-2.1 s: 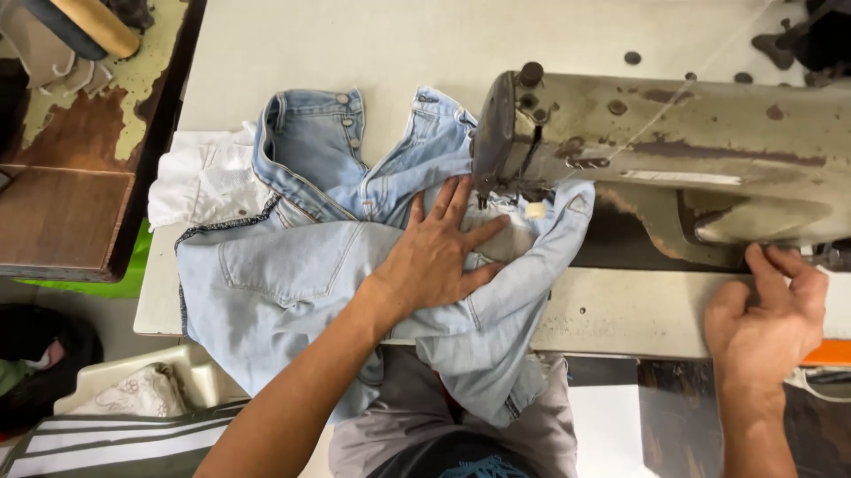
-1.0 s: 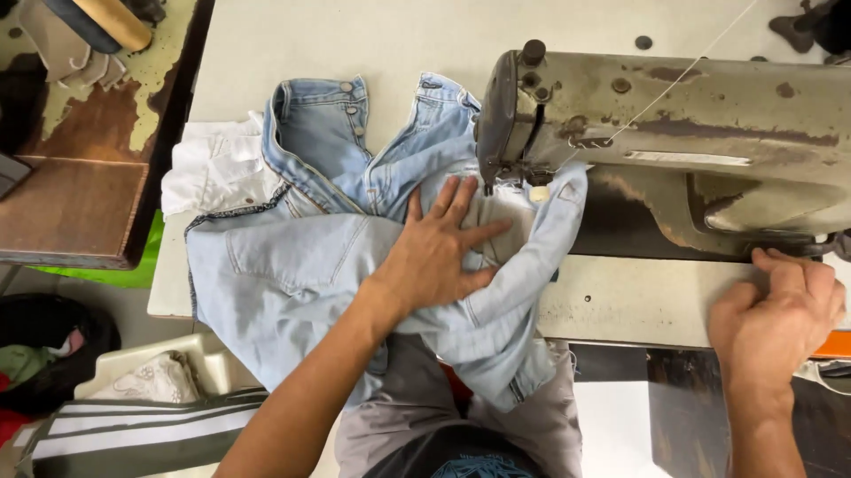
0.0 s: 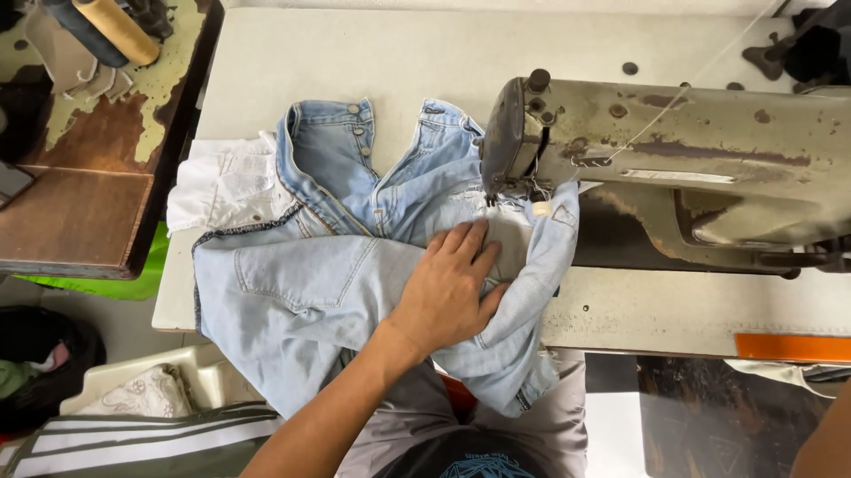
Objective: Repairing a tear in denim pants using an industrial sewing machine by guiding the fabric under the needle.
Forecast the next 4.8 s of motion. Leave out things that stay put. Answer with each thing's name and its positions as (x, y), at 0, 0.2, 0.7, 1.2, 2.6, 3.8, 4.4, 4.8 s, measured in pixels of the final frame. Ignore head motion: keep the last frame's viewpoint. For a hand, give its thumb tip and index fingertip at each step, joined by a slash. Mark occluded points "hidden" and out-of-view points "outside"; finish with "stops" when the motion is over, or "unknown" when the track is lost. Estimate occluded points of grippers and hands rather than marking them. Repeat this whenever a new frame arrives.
light blue denim jeans: (392, 258) (393, 254) (425, 260) (395, 222) (399, 186) (404, 184) (404, 184) (412, 179)
left hand: (507, 286)/(496, 242) (505, 283)/(496, 236) (517, 297)/(497, 250) (438, 213)/(429, 197) (545, 216)/(522, 182) (476, 282)/(472, 282) (520, 338)/(527, 339) (541, 280)/(542, 277)

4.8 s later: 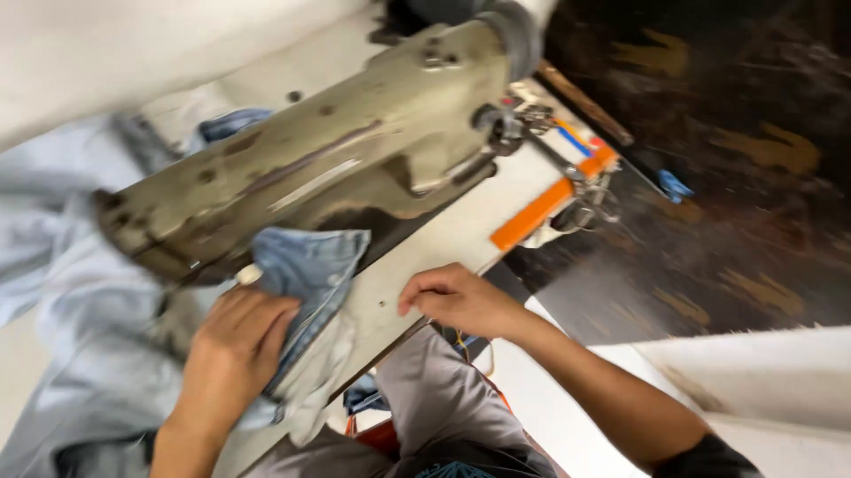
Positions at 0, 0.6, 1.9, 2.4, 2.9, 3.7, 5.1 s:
light blue denim jeans: (133, 305) (143, 290) (171, 300) stops
left hand: (295, 313)/(296, 309) (304, 305)/(304, 305) (245, 276)/(246, 272) stops
right hand: (423, 298)/(404, 310) (600, 219)/(596, 213) unknown

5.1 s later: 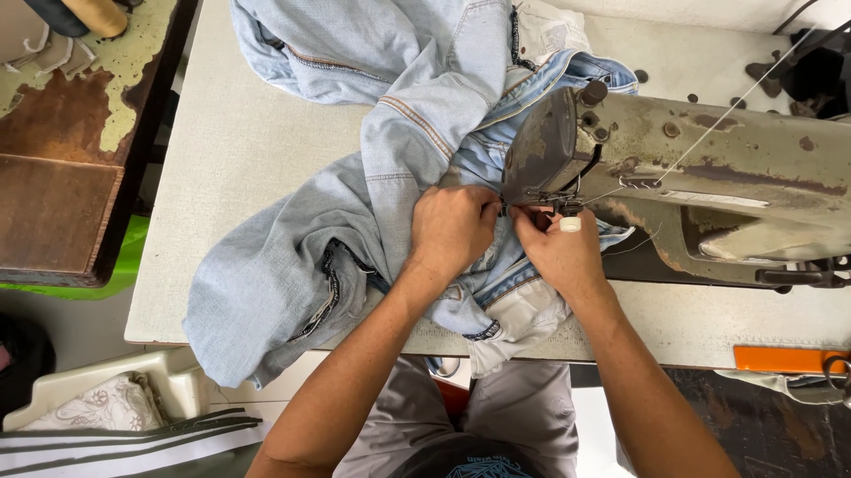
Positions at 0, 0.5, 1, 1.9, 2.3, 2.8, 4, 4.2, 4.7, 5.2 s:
light blue denim jeans: (410, 181) (410, 181) (410, 181) (410, 181) (410, 181) (410, 181) (466, 153) (490, 165) (491, 206) (507, 219)
left hand: (495, 206)/(495, 202) (496, 205)/(494, 202) (495, 205)/(494, 200) (495, 205)/(495, 201) (496, 203)/(495, 201) (497, 205)/(497, 203) (528, 145)/(512, 141) (517, 155)/(516, 139) (445, 268)/(426, 204) (467, 286)/(454, 282)
right hand: (514, 210)/(520, 219) (511, 209)/(517, 220) (507, 200)/(514, 211) (507, 202)/(513, 212) (510, 206)/(513, 214) (507, 205)/(510, 209) (530, 293)/(537, 263) (512, 308)/(527, 286) (537, 281)/(584, 235) (509, 322)/(502, 282)

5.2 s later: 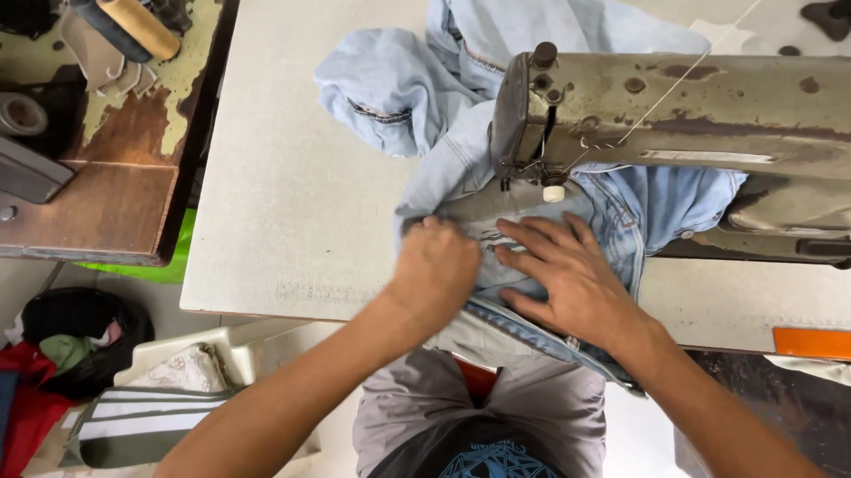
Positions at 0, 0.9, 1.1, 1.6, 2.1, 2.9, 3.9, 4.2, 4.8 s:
left hand: (466, 264)/(453, 261) (461, 245)/(423, 224) (453, 248)/(432, 227) (518, 243)/(482, 178) (530, 243)/(491, 175) (523, 234)/(485, 167) (512, 241)/(478, 172) (508, 240)/(477, 166) (502, 231)/(476, 164)
right hand: (501, 297)/(494, 258) (481, 274)/(516, 191) (474, 275)/(518, 184) (494, 273)/(539, 184) (507, 188)/(532, 187) (587, 198)/(596, 190) (795, 259)/(763, 274) (785, 261)/(809, 236) (784, 265)/(783, 246)

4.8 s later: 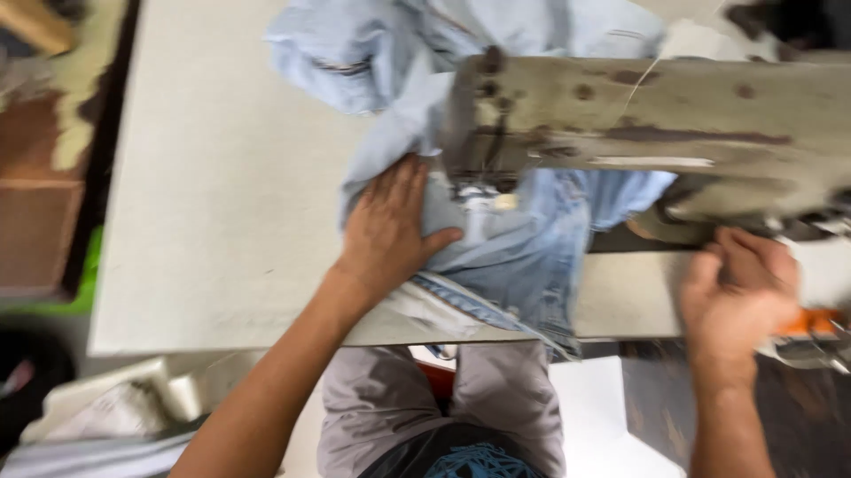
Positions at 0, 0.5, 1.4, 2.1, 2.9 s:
left hand: (459, 233)/(427, 164) (452, 249)/(425, 177) (405, 199)/(358, 173) (481, 240)/(465, 204) (505, 267)/(479, 196)
right hand: (721, 251)/(719, 233) (731, 286)/(763, 256) (771, 289)/(796, 261) (475, 266)/(484, 218) (704, 247)/(707, 231)

